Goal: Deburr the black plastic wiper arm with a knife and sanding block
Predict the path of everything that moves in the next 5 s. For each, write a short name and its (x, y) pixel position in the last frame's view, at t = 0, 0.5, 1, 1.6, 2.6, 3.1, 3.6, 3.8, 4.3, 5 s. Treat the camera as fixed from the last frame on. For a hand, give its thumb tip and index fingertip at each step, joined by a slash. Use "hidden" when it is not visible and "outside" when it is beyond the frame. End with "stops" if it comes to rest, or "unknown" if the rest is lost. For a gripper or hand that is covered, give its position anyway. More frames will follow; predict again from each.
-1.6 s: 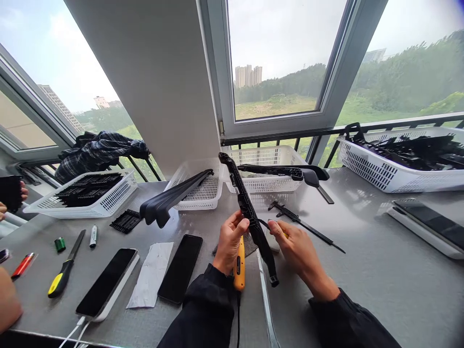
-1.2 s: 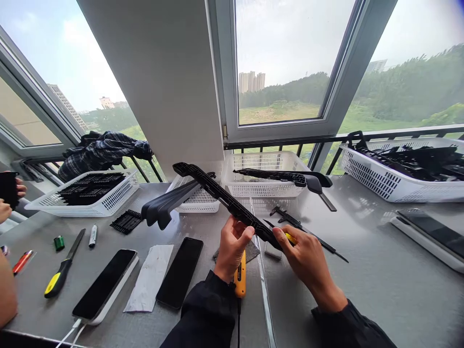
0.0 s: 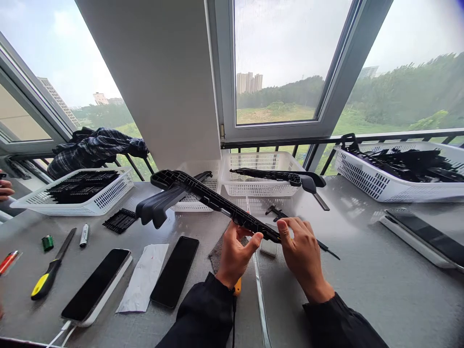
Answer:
black plastic wiper arm: (220, 202) (222, 201) (222, 202) (224, 199) (256, 244) (258, 250) (257, 248) (254, 255) (256, 260) (255, 262)
yellow utility knife: hidden hidden hidden hidden (286, 243) (293, 235) (289, 240) (282, 241) stops
left hand: (262, 232)/(253, 218) (258, 228)/(250, 216) (263, 232)/(253, 219) (266, 234)/(256, 222) (256, 243)/(266, 218) (256, 248)/(269, 218) (249, 241)/(250, 211) (255, 231)/(251, 218) (260, 230)/(254, 222) (262, 231)/(255, 223)
right hand: (278, 221)/(276, 227) (277, 228)/(275, 234) (280, 222)/(279, 233) (277, 231)/(276, 238) (275, 231)/(279, 245) (286, 222)/(292, 239) (278, 222)/(286, 245) (273, 222)/(282, 246) (273, 224)/(287, 246) (276, 223)/(288, 245)

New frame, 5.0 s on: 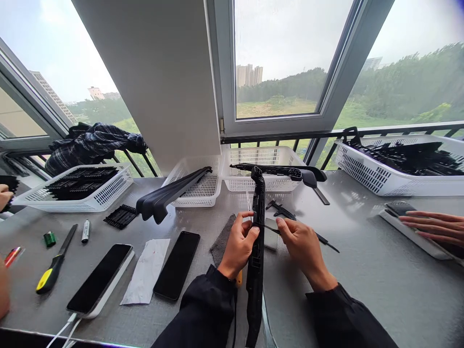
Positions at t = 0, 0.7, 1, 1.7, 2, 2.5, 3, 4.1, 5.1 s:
black plastic wiper arm: (256, 256) (270, 257) (273, 261) (268, 260) (258, 261) (259, 265) (258, 265) (264, 273) (256, 261)
yellow utility knife: (285, 233) (283, 235) (282, 235) (281, 235) (286, 232) (300, 226) (292, 229) (297, 229) (285, 232)
left hand: (263, 226)/(256, 218) (271, 230)/(257, 207) (272, 230)/(256, 206) (268, 232)/(255, 206) (269, 239)/(261, 211) (270, 256)/(271, 219) (269, 253)/(267, 216) (276, 256)/(271, 219) (267, 237)/(256, 208)
right hand: (276, 218)/(289, 239) (267, 224)/(279, 245) (266, 224)/(277, 246) (267, 223)/(279, 246) (272, 220)/(284, 243) (286, 213)/(294, 234) (280, 215)/(291, 238) (283, 215)/(290, 236) (271, 220)/(282, 242)

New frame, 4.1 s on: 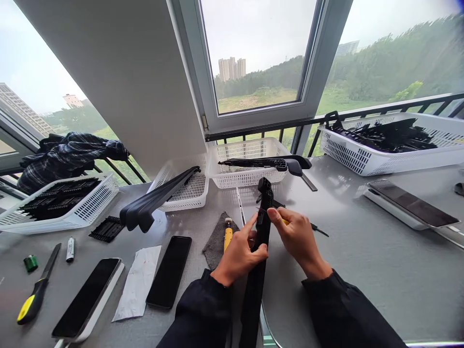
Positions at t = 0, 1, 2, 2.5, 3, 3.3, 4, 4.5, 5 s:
black plastic wiper arm: (257, 268) (247, 258) (252, 273) (245, 276) stops
yellow utility knife: (284, 220) (273, 224) (272, 230) (269, 234) (267, 235) (264, 236) (274, 227) (272, 231) (269, 234)
left hand: (267, 250)/(261, 213) (255, 233)/(244, 204) (242, 215)/(247, 220) (234, 215)/(246, 219) (229, 214)/(243, 218) (228, 215)/(242, 218) (238, 215)/(252, 225) (236, 215)/(249, 222) (230, 214)/(252, 223)
right hand: (269, 209)/(279, 228) (258, 215)/(272, 234) (253, 220)/(269, 238) (250, 225)/(270, 243) (250, 224)/(269, 242) (246, 225)/(262, 245) (256, 217)/(272, 236) (253, 222)/(272, 240) (251, 224)/(270, 241)

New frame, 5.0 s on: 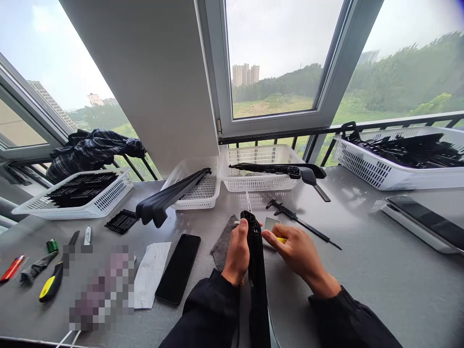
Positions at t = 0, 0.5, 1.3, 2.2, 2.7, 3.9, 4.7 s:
black plastic wiper arm: (257, 277) (260, 280) (256, 281) (260, 279) (257, 276) (242, 274) (235, 274)
yellow utility knife: (281, 240) (287, 234) (282, 238) (286, 234) (283, 235) (289, 223) (301, 234)
left hand: (242, 216)/(263, 227) (251, 218)/(269, 232) (247, 217)/(266, 235) (257, 224)/(270, 246) (255, 220)/(259, 243) (226, 210)/(247, 220) (214, 203)/(234, 215)
right hand: (263, 228)/(281, 247) (271, 220)/(288, 242) (269, 225)/(289, 244) (270, 224)/(283, 243) (264, 228)/(278, 241) (276, 213)/(283, 218) (292, 244)/(289, 218)

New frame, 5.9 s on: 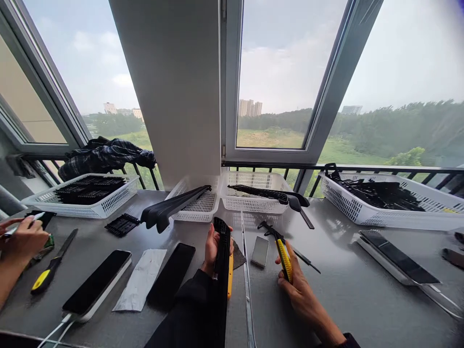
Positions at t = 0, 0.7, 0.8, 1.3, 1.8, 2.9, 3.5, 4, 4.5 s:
black plastic wiper arm: (221, 280) (220, 277) (219, 279) (215, 282) (222, 271) (233, 274) (234, 272) (235, 279) (236, 286)
yellow utility knife: (284, 259) (282, 257) (283, 256) (279, 250) (281, 258) stops
gray sanding block: (260, 251) (260, 251) (260, 251) (260, 251) (252, 253) (238, 238) (243, 231) (239, 240) (244, 233)
left hand: (212, 221)/(230, 230) (215, 222)/(231, 232) (213, 222)/(230, 231) (206, 222)/(222, 225) (211, 222)/(228, 234) (230, 229)/(238, 250) (233, 228)/(249, 242) unknown
right hand: (280, 273)/(282, 242) (284, 277)/(278, 256) (285, 272)/(283, 258) (282, 254)/(286, 255) (250, 260)/(243, 243) (235, 267)/(242, 264) (244, 253)/(241, 255) (238, 256)/(242, 250) (240, 251)/(246, 242)

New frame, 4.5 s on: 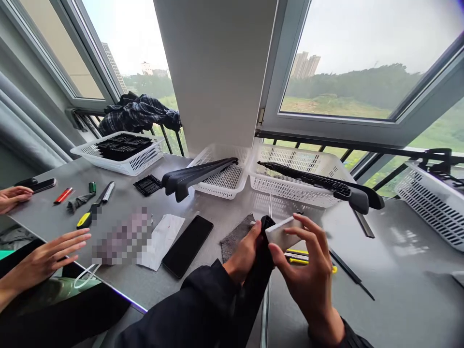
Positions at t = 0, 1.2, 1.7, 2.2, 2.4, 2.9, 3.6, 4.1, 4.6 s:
gray sanding block: (283, 234) (277, 252) (279, 244) (279, 238) (291, 235) (287, 237) stops
left hand: (261, 215)/(285, 226) (254, 210)/(276, 227) (255, 212)/(266, 237) (261, 215)/(257, 238) (231, 236)/(234, 240) (151, 241)/(150, 232) (140, 265)/(145, 259) (126, 245)/(123, 231) (124, 246)/(123, 232)
right hand: (267, 247)/(278, 239) (257, 260)/(282, 264) (261, 248)/(279, 245) (269, 238)/(273, 219) (279, 232)/(281, 217) (276, 234)/(278, 221) stops

